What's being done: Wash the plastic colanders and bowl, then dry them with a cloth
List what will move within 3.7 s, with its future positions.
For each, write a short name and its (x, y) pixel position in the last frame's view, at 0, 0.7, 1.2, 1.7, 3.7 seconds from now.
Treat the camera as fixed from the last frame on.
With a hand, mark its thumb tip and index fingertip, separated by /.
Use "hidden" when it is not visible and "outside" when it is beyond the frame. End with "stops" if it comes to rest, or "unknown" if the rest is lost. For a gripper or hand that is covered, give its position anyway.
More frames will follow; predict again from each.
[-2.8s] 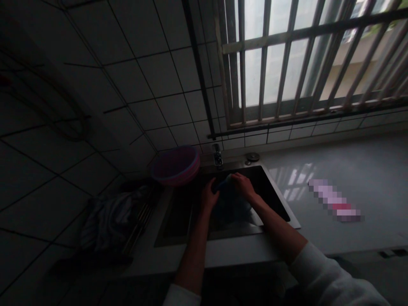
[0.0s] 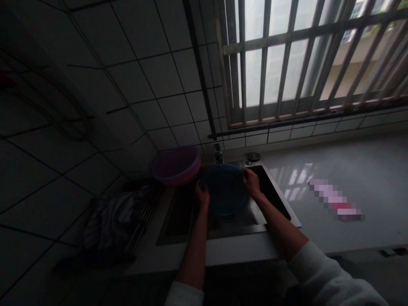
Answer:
blue plastic bowl: (225, 190) (223, 187) (223, 206) (221, 208) (174, 161)
small green scrubbing cloth: (244, 174) (244, 174) (217, 187) (216, 189) (231, 159)
left hand: (206, 183)/(201, 178) (203, 182)/(200, 179) (208, 178)/(214, 187) (212, 184)/(217, 190) (181, 168)/(179, 163)
right hand: (244, 175)/(241, 171) (244, 175)/(243, 171) (222, 193)/(221, 190) (214, 193)/(210, 193) (233, 164)/(234, 156)

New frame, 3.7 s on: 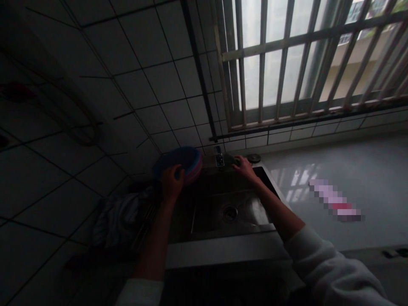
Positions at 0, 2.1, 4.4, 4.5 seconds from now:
blue plastic bowl: (177, 163) (177, 162) (200, 194) (205, 202)
striped white and gray towel: (120, 218) (234, 192) hidden (250, 171)
left hand: (183, 170)/(181, 165) (226, 189)/(227, 182) (189, 212)/(182, 195) (197, 219)/(192, 201)

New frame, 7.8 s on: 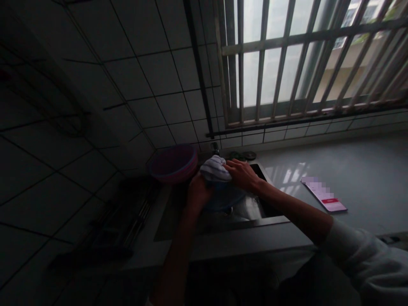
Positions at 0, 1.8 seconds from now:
blue plastic bowl: (221, 194) (210, 158)
striped white and gray towel: (215, 170) (238, 189)
left hand: (216, 186)/(214, 175) (188, 173)/(167, 170)
right hand: (229, 175)/(222, 171) (240, 177)/(248, 169)

